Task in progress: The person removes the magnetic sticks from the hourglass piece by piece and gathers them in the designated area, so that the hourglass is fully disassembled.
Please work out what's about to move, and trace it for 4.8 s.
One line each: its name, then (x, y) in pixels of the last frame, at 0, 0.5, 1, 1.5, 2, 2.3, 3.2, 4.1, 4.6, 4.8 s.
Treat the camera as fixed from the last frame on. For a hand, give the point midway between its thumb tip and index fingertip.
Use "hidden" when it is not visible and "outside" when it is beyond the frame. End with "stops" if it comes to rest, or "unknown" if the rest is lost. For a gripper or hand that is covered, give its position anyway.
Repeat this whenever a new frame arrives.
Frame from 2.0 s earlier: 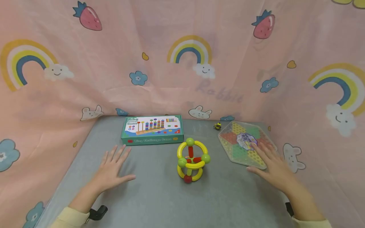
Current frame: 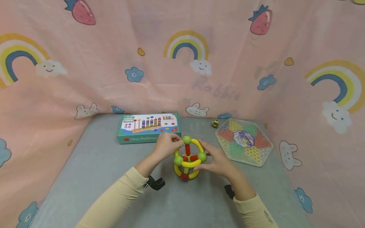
curved yellow magnetic stick: (177, 149) (177, 147) (177, 145) (177, 142) (175, 141) (171, 140) (139, 156) (134, 167) stops
left hand: (188, 142) (187, 141) (185, 145) (184, 143) (183, 142) (178, 139) (146, 155) (140, 168) (149, 155) (168, 153)

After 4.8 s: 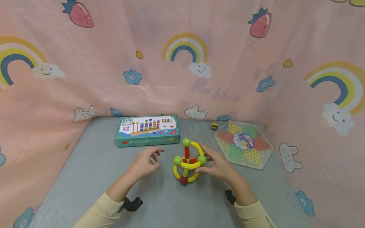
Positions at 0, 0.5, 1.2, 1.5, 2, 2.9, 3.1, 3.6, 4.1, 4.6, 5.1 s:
green magnetic ball: (177, 161) (177, 161) (177, 162) (177, 161) (176, 160) (146, 145) (140, 148) (134, 154) stops
left hand: (167, 157) (186, 162) (188, 164) (188, 163) (187, 161) (155, 146) (148, 147) (142, 153) (157, 153) (183, 171) (184, 163)
right hand: (201, 154) (200, 154) (200, 166) (199, 165) (199, 165) (198, 166) (198, 165) (198, 165) (198, 165) (201, 157) (207, 153)

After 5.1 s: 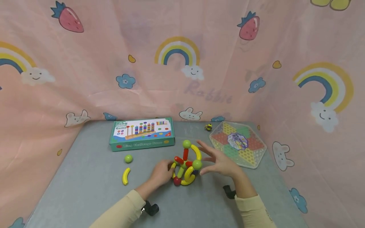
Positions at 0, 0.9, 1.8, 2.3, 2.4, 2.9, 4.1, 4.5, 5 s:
curved yellow magnetic stick: (188, 173) (185, 172) (185, 170) (186, 170) (185, 170) (175, 167) (135, 167) (131, 173) (129, 176)
left hand: (180, 165) (180, 158) (198, 168) (197, 168) (197, 167) (185, 157) (146, 167) (141, 173) (140, 175)

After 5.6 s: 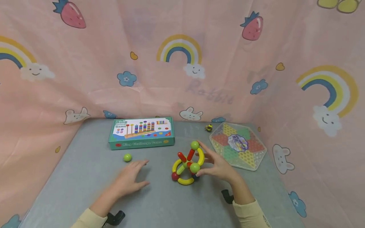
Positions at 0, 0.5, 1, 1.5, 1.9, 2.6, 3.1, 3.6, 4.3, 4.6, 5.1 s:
green magnetic ball: (194, 168) (195, 168) (192, 168) (187, 168) (188, 168) (187, 169) (187, 168) (185, 161) (159, 153) (145, 153) (136, 157)
curved yellow magnetic stick: (201, 156) (202, 157) (201, 158) (200, 166) stops
left hand: (155, 171) (181, 172) (183, 168) (185, 164) (185, 162) (199, 171) (198, 169) (195, 162) (167, 153) (153, 152) (144, 156)
right hand: (201, 156) (203, 155) (205, 154) (208, 154) (206, 155) (202, 160) (203, 166) stops

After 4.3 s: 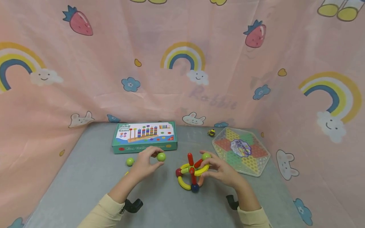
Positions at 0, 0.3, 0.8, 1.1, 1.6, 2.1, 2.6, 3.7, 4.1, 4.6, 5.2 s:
green magnetic ball: (161, 156) (147, 156) (139, 160) stops
curved yellow magnetic stick: (202, 170) (202, 170) (203, 170) (202, 170) (202, 168) (205, 171) (202, 173) (197, 173) (195, 172) (195, 170) (178, 156)
left hand: (170, 157) (155, 156) (147, 160) (146, 160) (172, 159) (184, 176) (185, 170) (185, 160) (200, 172) (200, 170) (184, 147)
right hand: (206, 170) (206, 170) (206, 170) (206, 170) (205, 158) (209, 152) (206, 157) (207, 162) stops

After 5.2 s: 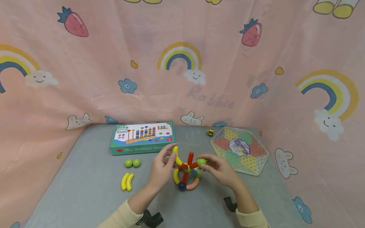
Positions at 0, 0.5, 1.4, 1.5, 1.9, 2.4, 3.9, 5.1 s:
curved yellow magnetic stick: (176, 156) (170, 156) (153, 163) (148, 167) (138, 177) (134, 180) stops
left hand: (182, 147) (179, 154) (163, 163) (158, 166) (147, 176) (144, 181) (187, 169) (201, 166)
right hand: (204, 161) (204, 161) (204, 161) (204, 160) (204, 161) (204, 161) (211, 160) (203, 169)

